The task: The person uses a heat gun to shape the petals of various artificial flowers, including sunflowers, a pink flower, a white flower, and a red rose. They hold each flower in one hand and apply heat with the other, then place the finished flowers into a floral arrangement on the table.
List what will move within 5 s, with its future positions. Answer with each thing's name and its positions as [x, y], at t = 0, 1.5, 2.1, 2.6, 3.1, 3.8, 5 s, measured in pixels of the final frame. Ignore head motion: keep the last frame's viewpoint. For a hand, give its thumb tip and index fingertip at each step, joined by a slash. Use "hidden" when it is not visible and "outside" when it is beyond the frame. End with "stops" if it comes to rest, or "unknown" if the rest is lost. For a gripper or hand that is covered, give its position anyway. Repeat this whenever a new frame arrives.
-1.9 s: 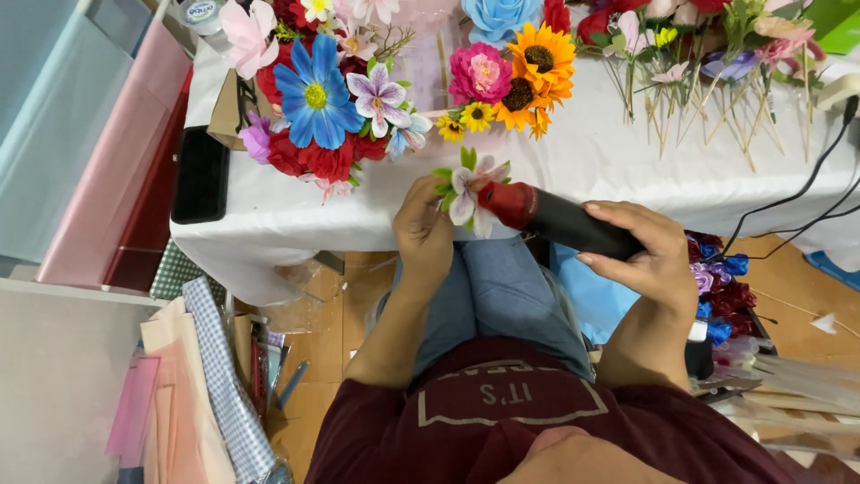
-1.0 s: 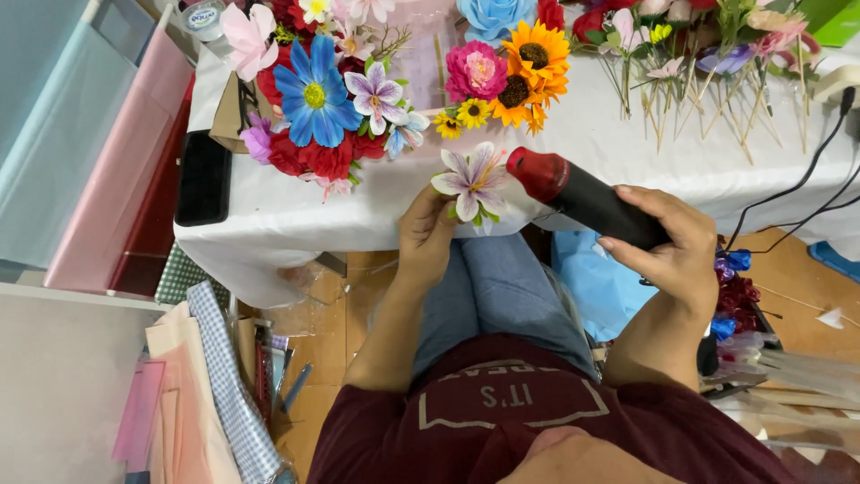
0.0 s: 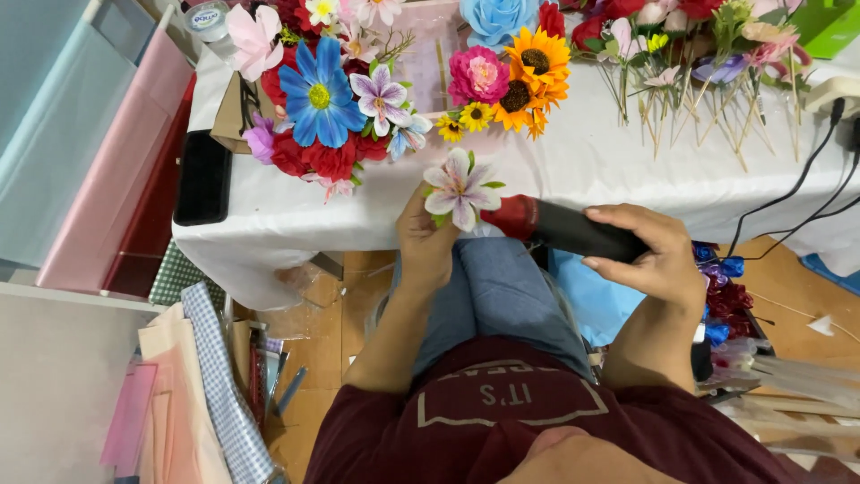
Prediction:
black and red heat gun: [564, 227] [575, 220] [574, 222] [570, 223] [561, 213] [645, 109] [597, 113]
white and purple lily: [462, 190] [471, 183] [458, 186] [458, 179] [462, 176] [456, 179] [532, 165]
left hand: [469, 205]/[453, 171] [456, 206]/[457, 177] [451, 205]/[443, 184] [454, 202]/[444, 182] [461, 211]/[451, 190] [453, 209]/[446, 198] [513, 189]/[511, 163]
right hand: [583, 255]/[590, 215] [589, 250]/[603, 206] [590, 252]/[600, 210] [588, 254]/[595, 211] [582, 245]/[592, 203] [654, 151]/[675, 108] [521, 205]/[532, 155]

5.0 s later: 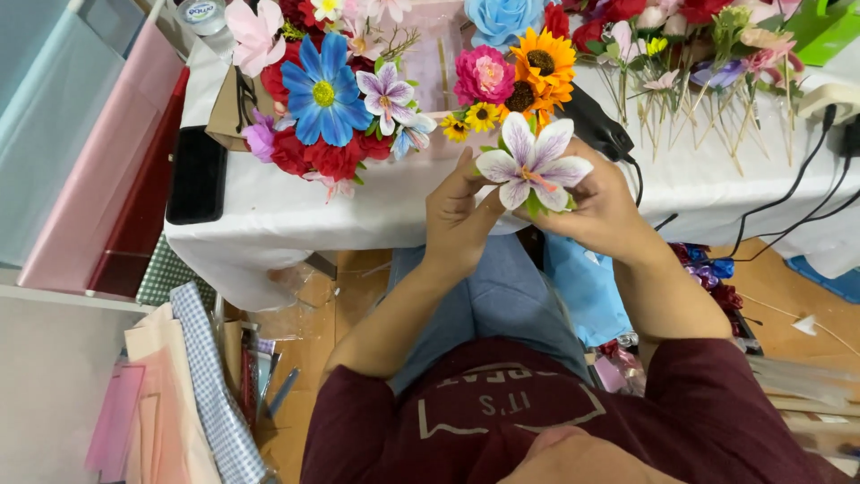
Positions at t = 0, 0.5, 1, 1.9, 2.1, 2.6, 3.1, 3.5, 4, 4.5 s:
white and purple lily: [531, 167] outside outside [383, 41] [394, 62] [407, 65] [414, 71] stops
left hand: [511, 190]/[509, 164] [463, 132]/[462, 103] [387, 118]/[398, 133] [369, 119]/[388, 146] [364, 119]/[392, 144] [412, 127]/[411, 129] [460, 212]/[460, 211] [504, 203]/[509, 200] [513, 213]/[519, 209] [522, 209]/[529, 188]
right hand: [518, 206]/[530, 157] [574, 32]/[598, 16] outside [415, 82]/[393, 49] [405, 92]/[405, 79] [448, 85]/[447, 68] [694, 23]/[711, 3] [650, 70]/[648, 65] [644, 56]/[633, 52] unknown

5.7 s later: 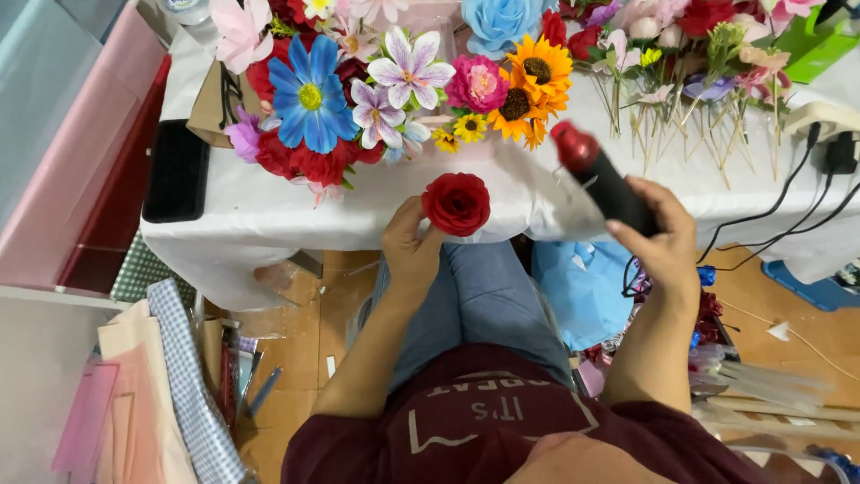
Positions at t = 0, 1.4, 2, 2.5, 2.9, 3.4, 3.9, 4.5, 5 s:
black and red heat gun: [602, 181] [557, 240] [561, 231] [604, 151] [570, 197] [598, 175] [605, 173] [602, 181] [614, 177]
red rose: [457, 204] [446, 206] [455, 205] [467, 179] [474, 171] [487, 167] stops
left hand: [449, 212]/[449, 197] [447, 222]/[434, 199] [456, 221]/[444, 199] [462, 183]/[455, 159] [465, 175]/[455, 150] [473, 161]/[470, 139] stops
right hand: [608, 222]/[628, 177] [576, 270]/[583, 229] [578, 261]/[588, 219] [611, 186]/[632, 131] [597, 225]/[602, 177] [621, 202]/[632, 153] [626, 203]/[641, 152] [624, 209]/[634, 160] [636, 209]/[653, 157]

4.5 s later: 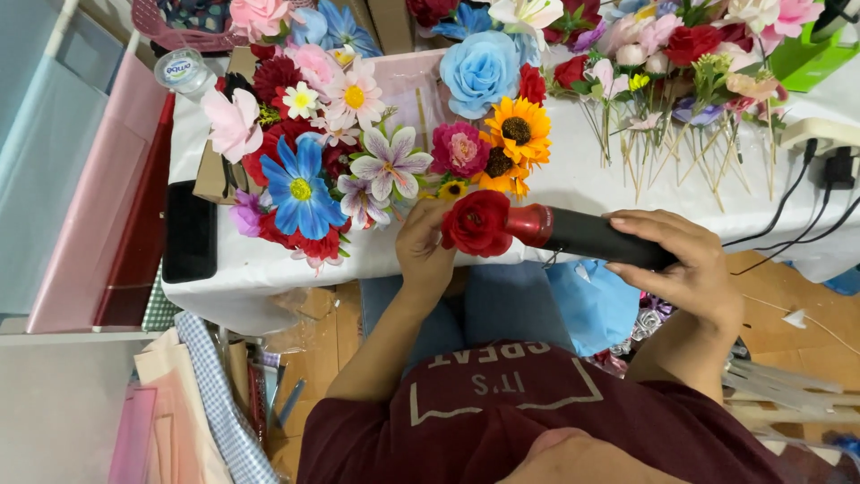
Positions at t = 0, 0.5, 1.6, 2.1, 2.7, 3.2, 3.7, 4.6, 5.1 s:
red rose: [477, 223] [478, 221] [474, 211] [473, 218] [477, 233] [461, 229] [465, 231] [477, 240] [464, 226]
left hand: [468, 225]/[461, 204] [464, 224]/[456, 200] [482, 231]/[474, 205] [470, 232]/[471, 212] [460, 240]/[460, 222] [451, 236]/[459, 227] [455, 236]/[462, 227] [455, 240]/[464, 222] [451, 238]/[448, 217]
right hand: [609, 268]/[614, 225] [621, 267]/[633, 222] [604, 266]/[613, 220] [602, 258]/[615, 216] [601, 268]/[609, 226] [597, 269]/[601, 226] [606, 266]/[616, 222] [601, 273]/[609, 228] [600, 265]/[604, 222]

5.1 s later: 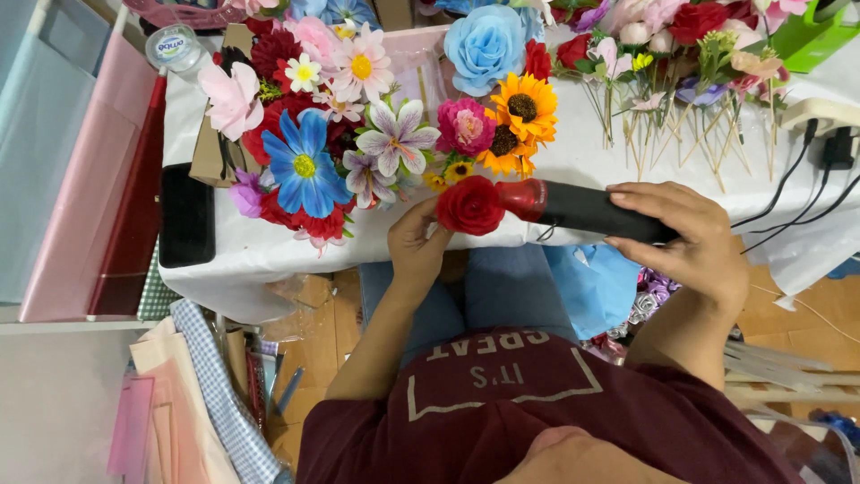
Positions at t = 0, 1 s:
black and red heat gun: [583, 210] [569, 227]
right hand: [609, 243]/[614, 198] [599, 258]/[597, 215]

